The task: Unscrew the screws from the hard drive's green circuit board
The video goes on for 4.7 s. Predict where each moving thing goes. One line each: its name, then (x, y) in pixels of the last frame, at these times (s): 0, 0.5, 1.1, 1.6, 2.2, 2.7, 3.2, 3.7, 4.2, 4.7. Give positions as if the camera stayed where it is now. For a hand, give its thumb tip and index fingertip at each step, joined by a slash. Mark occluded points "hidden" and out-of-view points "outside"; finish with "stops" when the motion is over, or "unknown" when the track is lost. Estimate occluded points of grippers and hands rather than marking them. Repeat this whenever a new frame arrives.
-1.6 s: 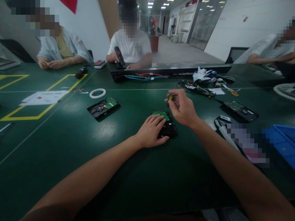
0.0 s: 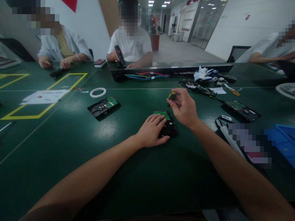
yellow and black screwdriver: (171, 99) (170, 100) (170, 99) (170, 100) (178, 100) (170, 113) (169, 110) (169, 109) (171, 106) (178, 98)
right hand: (170, 102)/(171, 90) (171, 103)/(169, 91) (170, 102)/(170, 91) (171, 102)/(167, 93) (176, 101)/(173, 91) (167, 116)/(167, 116) (165, 114)/(165, 113) (166, 114)/(166, 113) (165, 108)/(167, 109) (172, 95)/(175, 93)

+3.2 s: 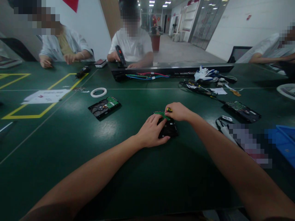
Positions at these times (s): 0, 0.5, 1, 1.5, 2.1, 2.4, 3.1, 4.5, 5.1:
yellow and black screwdriver: (170, 110) (169, 110) (171, 106) (178, 98) (174, 101) (174, 102) (174, 102) stops
right hand: (166, 114)/(166, 114) (166, 114)/(166, 113) (166, 109)/(167, 109) (173, 95)/(176, 94) (168, 100)/(172, 98) (169, 100)/(171, 99) (168, 101)/(172, 99) (171, 102)/(167, 89) (171, 100)/(171, 93)

